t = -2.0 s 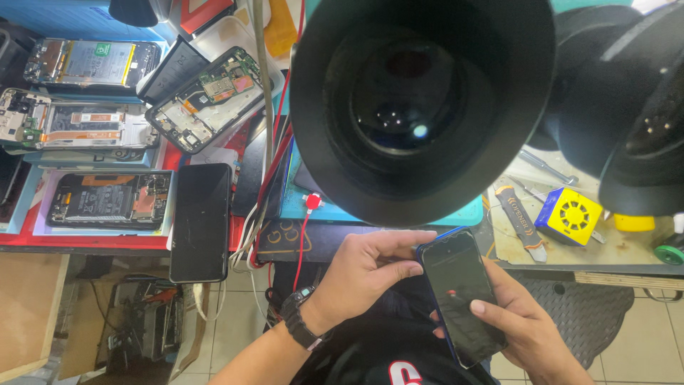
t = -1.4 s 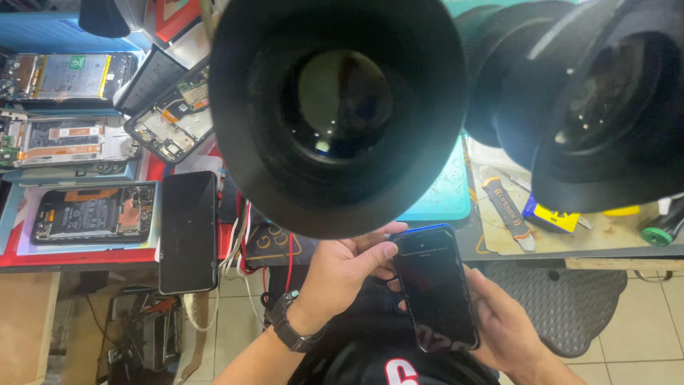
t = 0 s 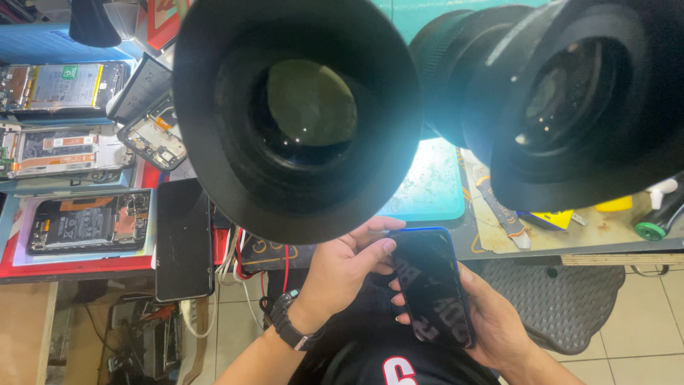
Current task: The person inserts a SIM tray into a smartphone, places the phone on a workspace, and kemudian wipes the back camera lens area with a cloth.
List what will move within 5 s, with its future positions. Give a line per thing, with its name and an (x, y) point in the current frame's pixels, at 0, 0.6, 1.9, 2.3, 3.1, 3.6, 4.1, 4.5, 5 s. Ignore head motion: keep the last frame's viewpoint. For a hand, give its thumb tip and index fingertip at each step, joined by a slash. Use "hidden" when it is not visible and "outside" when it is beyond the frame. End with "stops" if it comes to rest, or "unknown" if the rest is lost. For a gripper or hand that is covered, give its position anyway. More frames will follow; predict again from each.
blue-edged smartphone with open back: (432, 287) (430, 286) (452, 271) (449, 254) (405, 200) (413, 197) stops
phone back cover: hidden hidden hidden hidden hidden hidden (581, 213) (476, 256) (432, 267)
left hand: (389, 243)/(400, 224) (390, 243)/(400, 223) (374, 231)/(390, 211) (370, 229)/(392, 226) (398, 241)/(392, 202) (413, 254)/(405, 193) (413, 241)/(390, 185) (436, 247)/(411, 173) (375, 223)/(379, 206)
right hand: (462, 263)/(411, 265) (463, 266)/(410, 264) (495, 252)/(433, 246) (468, 273)/(436, 227) (432, 189)/(427, 137) (510, 126)/(517, 90) (606, 152)/(634, 124) (495, 257)/(523, 219) (512, 369)/(506, 245)

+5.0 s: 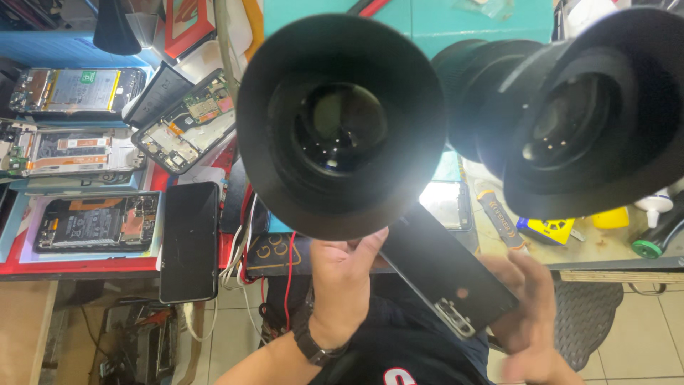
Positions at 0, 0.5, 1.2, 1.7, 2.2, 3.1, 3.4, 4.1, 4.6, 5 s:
phone back cover: (444, 271) (503, 326) (452, 257) (423, 218) (418, 210) (410, 198) stops
white glue tube: (655, 202) (655, 202) (655, 202) (655, 202) (666, 187) (557, 282) (492, 338) (434, 307) (572, 270) (574, 269)
small white glue cap: (652, 220) (652, 220) (652, 220) (652, 220) (660, 211) hidden hidden (375, 301) (463, 259) (471, 249)
left hand: (382, 229)/(387, 213) (403, 277)/(415, 258) (361, 233)/(358, 213) (384, 257)/(385, 234) (363, 225)/(373, 210) (394, 262)/(391, 244) (434, 346)/(465, 317) (369, 293)/(369, 294) (457, 265)/(457, 260) (501, 229)/(507, 220)
right hand: (511, 373)/(507, 254) (454, 324)/(515, 259) (415, 230)/(415, 197) (433, 243)/(431, 215) (647, 206)/(679, 183) (606, 221)/(656, 204) (492, 345)/(494, 294) (449, 324)/(460, 305) (532, 271)/(551, 253) (529, 270)/(550, 249)

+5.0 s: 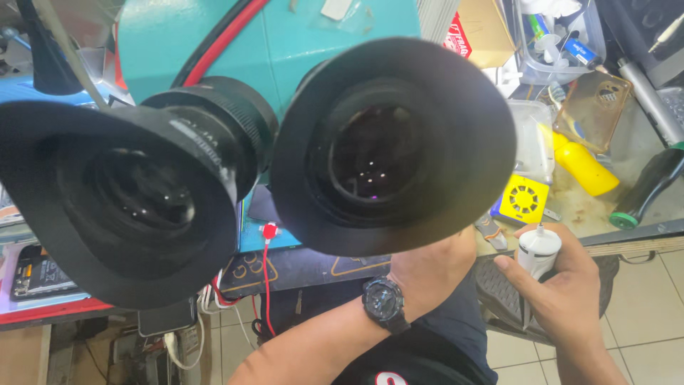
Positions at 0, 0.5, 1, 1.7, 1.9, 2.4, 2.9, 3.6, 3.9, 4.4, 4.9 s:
phone back cover: (336, 211) (340, 205) (328, 214) (328, 214) (328, 214) (337, 203) (379, 301) (344, 324) stops
white glue tube: (535, 260) (492, 266) (454, 278) (451, 285) (455, 280) (452, 280) (458, 290) (379, 275) (369, 271) stops
small white glue cap: (433, 249) (442, 235) (451, 222) stops
left hand: (460, 227)/(464, 217) (348, 240)/(310, 227) (307, 193)/(280, 183) (318, 141)/(279, 113) (336, 172)/(285, 129) (360, 245)/(312, 199) (345, 342)/(337, 262) (322, 274)/(361, 238) (332, 277)/(364, 240) (336, 275)/(366, 241) (309, 267)/(370, 238)
right hand: (502, 262)/(521, 239) (500, 273)/(490, 244) (459, 283)/(454, 255) (453, 291)/(449, 261) (456, 288)/(452, 258) (457, 287)/(452, 256) (468, 298)/(449, 264) (406, 286)/(390, 251) (395, 282)/(379, 249) (389, 284)/(380, 250) (382, 286)/(377, 253)

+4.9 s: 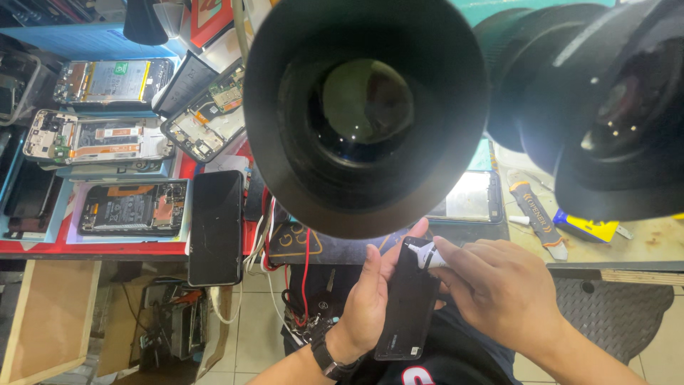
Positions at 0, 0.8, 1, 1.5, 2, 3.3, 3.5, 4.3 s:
phone back cover: (409, 299) (407, 301) (407, 302) (405, 301) (413, 296) (421, 276) (424, 276) (427, 270)
white glue tube: (434, 257) (431, 258) (430, 258) (428, 259) (432, 263) (443, 246) (445, 247) (440, 261)
left hand: (367, 244)/(426, 224) (391, 249)/(428, 224) (391, 250)/(428, 225) (374, 243)/(426, 226) (378, 238)/(431, 221) (401, 252)/(435, 217) (390, 239)/(436, 218) (379, 232)/(430, 215)
right hand: (438, 273)/(438, 239) (436, 276)/(437, 244) (436, 274)/(437, 244) (432, 275)/(433, 245) (437, 283)/(436, 250) (450, 264)/(450, 231) (449, 268)/(450, 234) (449, 280)/(447, 246)

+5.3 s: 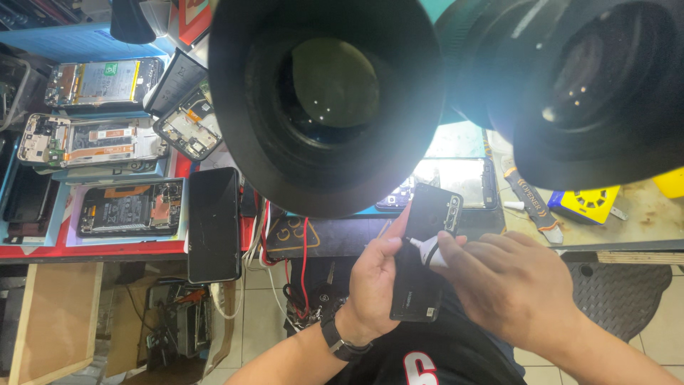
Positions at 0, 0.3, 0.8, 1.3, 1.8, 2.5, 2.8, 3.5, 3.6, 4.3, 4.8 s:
phone back cover: (425, 253) (426, 255) (427, 247) (425, 241) (428, 240) (423, 237) (422, 237) (421, 232) stops
white glue tube: (435, 252) (437, 253) (432, 262) (428, 269) (433, 259) (423, 285) (422, 287) (420, 288) stops
left hand: (396, 239)/(425, 196) (401, 241)/(427, 196) (401, 229)/(432, 194) (398, 225)/(425, 188) (400, 228)/(431, 187) (393, 223)/(429, 193) (392, 225)/(425, 186) (390, 217)/(440, 201) (388, 218)/(439, 201) stops
right hand: (443, 270)/(442, 235) (445, 270)/(445, 235) (447, 278)/(439, 244) (450, 282)/(433, 249) (450, 276)/(439, 242) (449, 300)/(429, 265) (449, 304)/(430, 267) (443, 302)/(426, 269) (442, 306)/(424, 272) stops

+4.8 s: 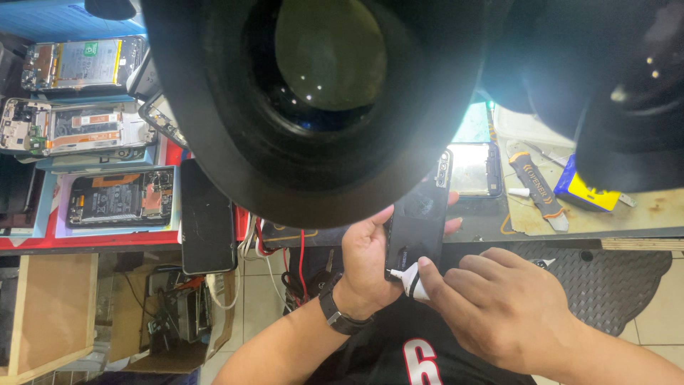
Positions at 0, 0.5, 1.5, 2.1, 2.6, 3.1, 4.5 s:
phone back cover: (418, 217) (413, 218) (402, 223) (399, 224) (397, 233) (389, 224) (390, 226)
white glue tube: (416, 282) (418, 288) (420, 284) (421, 283) (418, 281) (428, 277) (434, 272)
left hand: (390, 202)/(438, 186) (385, 193)/(428, 175) (355, 188)/(409, 165) (355, 190)/(409, 166) (353, 193)/(402, 174) (346, 188)/(391, 161) (352, 195)/(392, 178)
right hand: (441, 299)/(423, 263) (444, 303)/(425, 266) (443, 299)/(426, 265) (442, 296)/(427, 263) (437, 295)/(422, 262) (447, 289)/(435, 260) (452, 288)/(440, 258)

